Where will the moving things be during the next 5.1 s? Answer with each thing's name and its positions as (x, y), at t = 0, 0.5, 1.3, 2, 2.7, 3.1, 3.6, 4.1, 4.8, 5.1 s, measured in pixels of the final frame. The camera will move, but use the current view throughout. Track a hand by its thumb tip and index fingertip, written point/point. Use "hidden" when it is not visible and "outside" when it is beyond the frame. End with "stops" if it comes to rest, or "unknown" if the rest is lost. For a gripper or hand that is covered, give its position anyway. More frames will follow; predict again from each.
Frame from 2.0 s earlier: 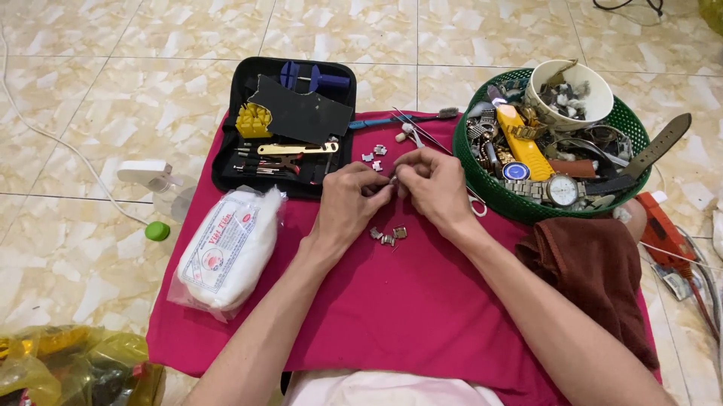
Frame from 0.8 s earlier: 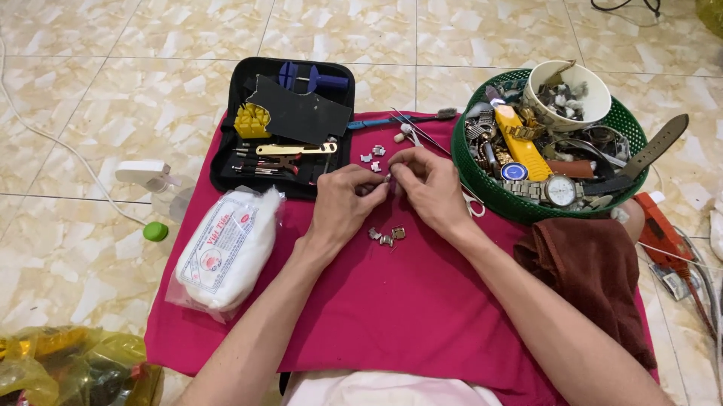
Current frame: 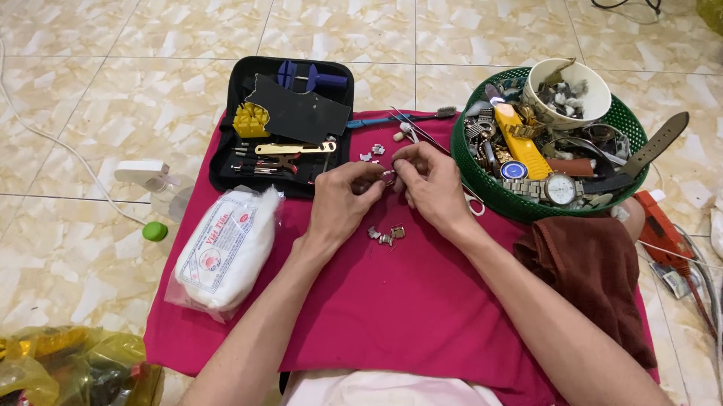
small metal watch case: (389, 177) (387, 176) (388, 173) (385, 177) (385, 179) (384, 177) (383, 177) (382, 176) (374, 172) (375, 172)
right hand: (403, 166)/(393, 159) (395, 169)/(387, 164) (400, 165)/(392, 159) (399, 173)/(389, 169) (398, 176)/(388, 172) (398, 177)/(387, 173) (397, 176)/(387, 173) (398, 176)/(389, 173) (416, 169)/(423, 157) (424, 166)/(420, 158)

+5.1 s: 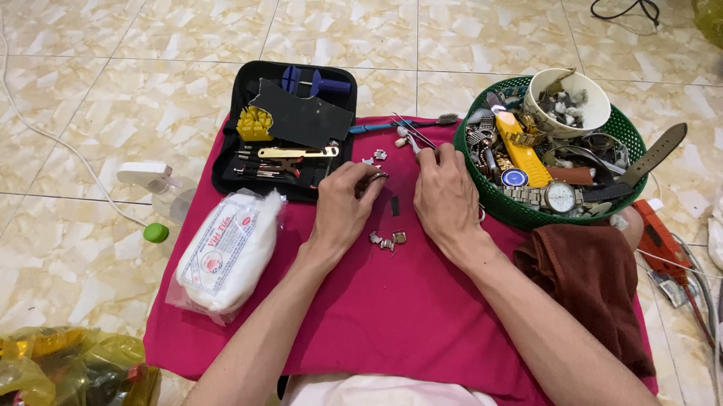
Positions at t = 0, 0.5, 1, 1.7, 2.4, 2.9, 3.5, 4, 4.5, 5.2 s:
metal tweezers with cotton wad: (417, 150) (411, 161) (412, 162) (403, 158) (404, 179) (401, 183) (411, 172) (400, 183) (402, 184) (407, 181)
right hand: (426, 170)/(423, 163) (420, 175)/(416, 153) (418, 176)/(413, 155) (403, 162)/(406, 158) (409, 186)/(409, 178) (405, 189)/(407, 185) (416, 180)/(419, 176) (403, 190)/(404, 186) (405, 190)/(406, 184) (410, 187)/(410, 182)

